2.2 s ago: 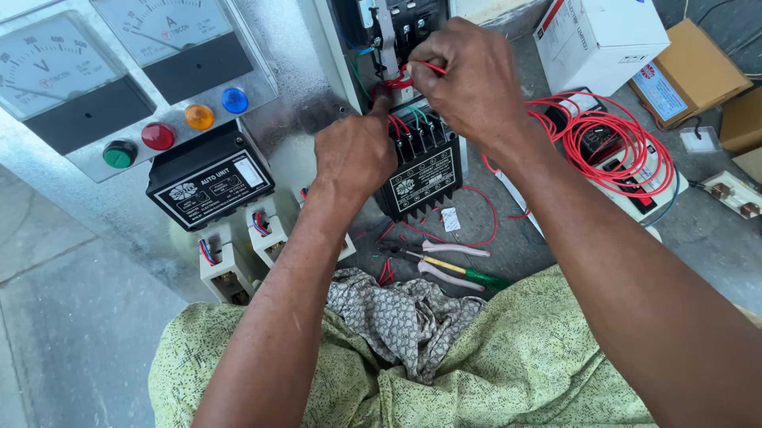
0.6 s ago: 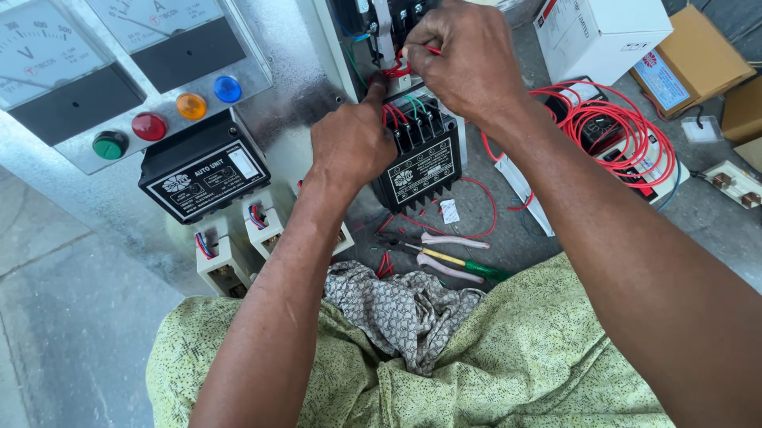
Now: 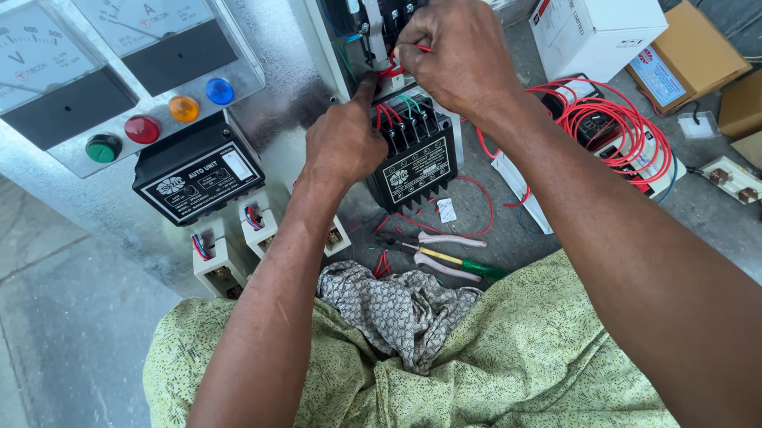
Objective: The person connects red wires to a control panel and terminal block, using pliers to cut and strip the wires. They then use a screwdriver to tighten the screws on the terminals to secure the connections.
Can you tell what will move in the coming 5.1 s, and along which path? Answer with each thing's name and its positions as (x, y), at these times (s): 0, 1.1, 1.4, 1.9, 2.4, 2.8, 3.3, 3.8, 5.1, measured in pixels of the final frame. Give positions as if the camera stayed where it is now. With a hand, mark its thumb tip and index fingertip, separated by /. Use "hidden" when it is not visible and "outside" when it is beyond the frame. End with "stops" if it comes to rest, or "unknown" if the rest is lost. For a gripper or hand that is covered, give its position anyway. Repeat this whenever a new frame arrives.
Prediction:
red wire: (398, 67) (397, 66) (398, 66) (399, 65) (395, 67) (396, 66) (397, 65) (411, 77) (434, 116)
left hand: (364, 145)/(367, 72) (379, 119)/(369, 71) (378, 118)/(370, 73) (372, 136)/(369, 72) (364, 137)/(368, 71) (365, 139)/(365, 71) (365, 142)/(362, 69) (396, 97)/(392, 57) (419, 122)/(414, 115)
right hand: (412, 54)/(409, 47) (407, 49)/(405, 44) (407, 48)/(408, 46) (408, 49)/(407, 47) (411, 53)/(408, 45) (409, 53)/(407, 44) (404, 57)/(409, 48) (421, 82)/(427, 72) (431, 250)/(433, 227)

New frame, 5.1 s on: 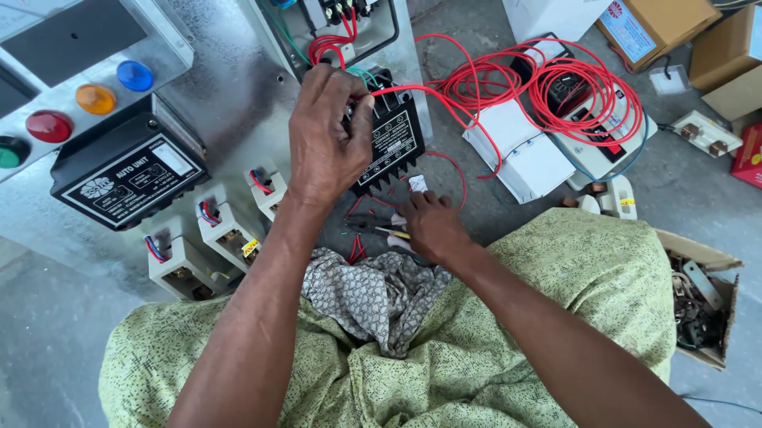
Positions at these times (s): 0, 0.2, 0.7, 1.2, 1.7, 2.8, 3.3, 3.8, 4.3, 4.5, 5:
pink-handled pliers: (393, 229) (405, 221) (458, 206) (418, 202) (407, 154) (408, 142) (409, 134) (410, 170) (415, 134) (401, 126) (399, 129)
red wire: (381, 92) (380, 89) (380, 92) (377, 91) (374, 90) (376, 93) (381, 96) (381, 85) (378, 83) (373, 87) (340, 59)
left hand: (366, 100)/(358, 92) (367, 97)/(358, 93) (367, 100)/(359, 95) (366, 99)/(357, 96) (364, 99)/(353, 95) (366, 102)/(355, 97) (369, 102)/(364, 92) (362, 97)/(371, 78) (363, 91)/(372, 80) (365, 94)/(370, 87) (362, 92)/(365, 82)
right hand: (403, 233)/(403, 209) (410, 221)/(412, 205) (491, 206)/(435, 200) (398, 241)/(392, 213) (402, 205)/(398, 168) (404, 187)/(401, 157) (378, 174)/(397, 173) (388, 176)/(393, 168) (398, 179)/(411, 155) (397, 166)/(414, 109) (392, 161)/(407, 147)

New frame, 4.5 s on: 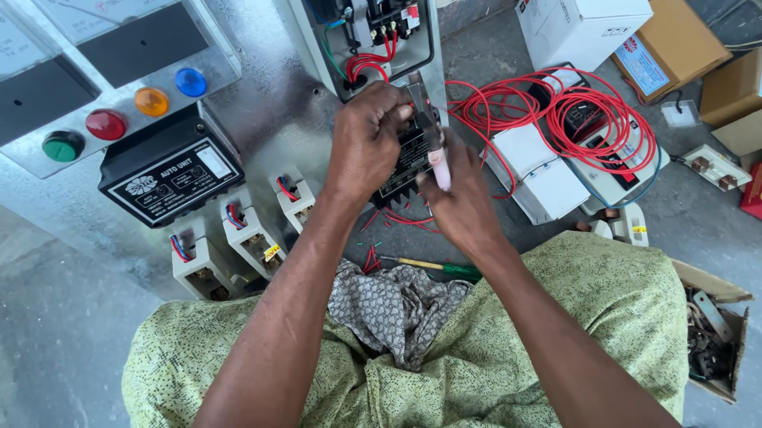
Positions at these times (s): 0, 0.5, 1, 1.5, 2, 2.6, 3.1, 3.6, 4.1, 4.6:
pink-handled pliers: (433, 143) (431, 145) (433, 167) (439, 130) (434, 173) (442, 175) (420, 153) (428, 165) (446, 193) (459, 235)
red wire: (411, 105) (383, 78) (379, 76) (418, 108) (379, 73) (374, 70) (365, 63) (375, 60) (413, 96) (413, 107)
left hand: (403, 111)/(408, 104) (400, 109)/(405, 100) (405, 126)/(408, 113) (407, 110)/(417, 110) (404, 122)/(403, 116) (410, 123)/(412, 106) (424, 117)/(406, 111) (423, 94)/(417, 113) (399, 93)/(404, 110) (400, 110)/(405, 115)
right hand: (424, 180)/(445, 127) (421, 175)/(435, 163) (416, 201)/(416, 196) (449, 161)/(457, 102) (418, 208)/(420, 194) (425, 97)/(416, 109) (389, 84)/(398, 73) (392, 57)/(399, 83) (453, 102)/(448, 148) (436, 151)/(451, 134)

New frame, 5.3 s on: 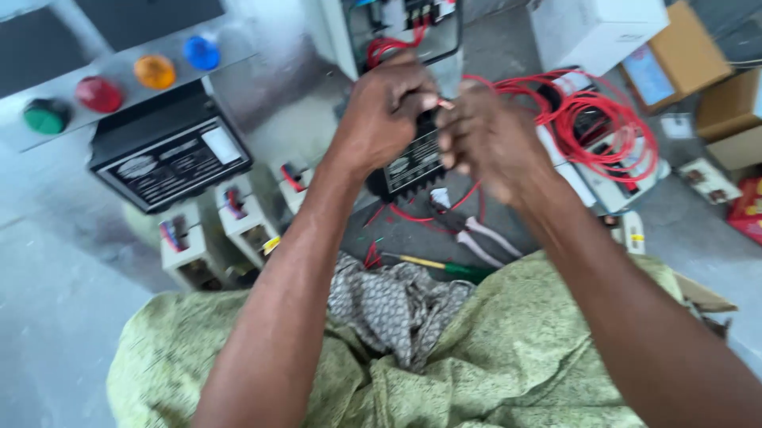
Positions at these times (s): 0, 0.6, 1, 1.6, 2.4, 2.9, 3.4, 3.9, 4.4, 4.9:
pink-handled pliers: (469, 231) (469, 231) (469, 231) (469, 231) (469, 231) (462, 217) (478, 221) (478, 175) (478, 157) (489, 198)
right hand: (450, 108)/(452, 110) (461, 93)/(453, 114) (452, 119)/(466, 105) (454, 116)/(463, 98) (452, 108)/(463, 112) (453, 224)/(465, 201) (468, 234)/(459, 212) (484, 216)/(479, 164) (495, 189)/(502, 153) (489, 218)/(454, 210)

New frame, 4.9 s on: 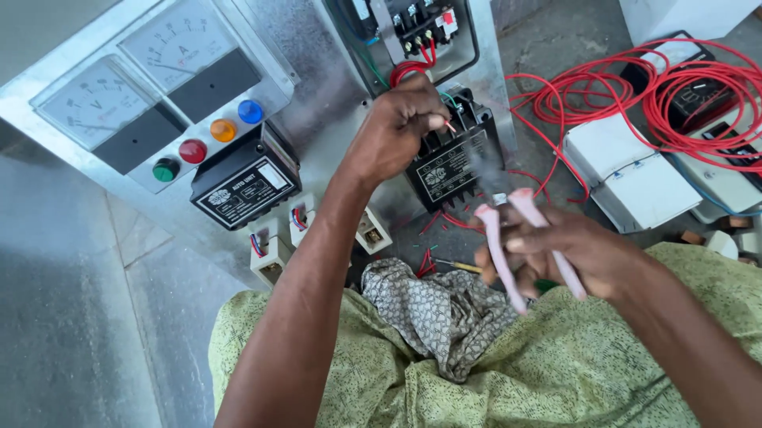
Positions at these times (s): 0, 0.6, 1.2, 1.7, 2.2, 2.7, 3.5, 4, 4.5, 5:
pink-handled pliers: (510, 214) (501, 167) (511, 203) (501, 167) (509, 210) (511, 176) (521, 195) (509, 173) (509, 210) (523, 173)
red wire: (449, 125) (448, 126) (449, 126) (447, 124) (458, 123) (460, 129) (453, 125) (459, 120) (463, 118) (468, 118)
left hand: (438, 123)/(445, 122) (441, 124)/(440, 126) (440, 125)/(447, 124) (441, 124)/(441, 124) (447, 123)/(454, 121) (450, 128)/(455, 123) (444, 126)/(448, 123) (448, 123)/(454, 114) (456, 119)/(459, 112) (461, 119)/(461, 115)
right hand: (514, 235)/(482, 226) (520, 203)/(530, 145) (509, 238)/(491, 208) (520, 209)/(531, 153) (527, 239)/(475, 229) (534, 223)/(542, 158) (525, 230)/(535, 175) (531, 216)/(543, 164) (523, 235)/(479, 228) (545, 211)/(557, 149)

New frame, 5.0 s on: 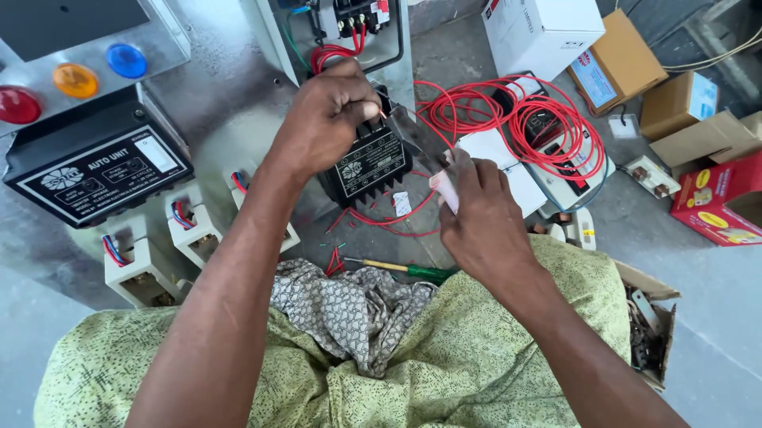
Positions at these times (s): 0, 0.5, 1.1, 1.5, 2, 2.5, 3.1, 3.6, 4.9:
pink-handled pliers: (433, 169) (425, 197) (426, 171) (420, 194) (428, 184) (421, 193) (405, 247) (386, 249) (386, 249)
left hand: (374, 113)/(375, 110) (366, 114)/(373, 106) (367, 115)/(372, 112) (365, 119)/(369, 114) (370, 117)/(373, 115) (362, 119)/(364, 115) (367, 118)/(368, 115) (364, 115)/(366, 113) (369, 118)/(371, 93)
right hand: (447, 206)/(458, 150) (422, 213)/(400, 221) (444, 209)/(452, 152) (420, 223)/(408, 205) (445, 221)/(454, 167) (418, 220)/(414, 207) (416, 234)/(417, 205) (377, 129)/(387, 125) (356, 256)/(360, 250)

